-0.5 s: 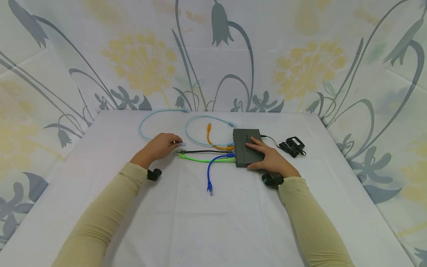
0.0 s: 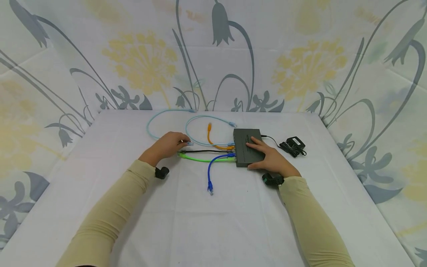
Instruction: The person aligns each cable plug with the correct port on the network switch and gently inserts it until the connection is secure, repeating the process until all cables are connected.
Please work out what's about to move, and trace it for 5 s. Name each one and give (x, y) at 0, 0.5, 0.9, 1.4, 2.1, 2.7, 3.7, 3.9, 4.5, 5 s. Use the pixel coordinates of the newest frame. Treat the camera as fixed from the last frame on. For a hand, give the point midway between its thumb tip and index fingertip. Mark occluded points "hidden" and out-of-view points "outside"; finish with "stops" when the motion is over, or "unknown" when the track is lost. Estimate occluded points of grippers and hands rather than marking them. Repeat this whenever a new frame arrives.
light blue ethernet cable: (148, 125) (155, 124) (157, 123) (163, 123) (169, 123) (174, 123) (178, 123) stops
left hand: (192, 143) (198, 143) (202, 142) (209, 141) (218, 140) (225, 139) (231, 139) stops

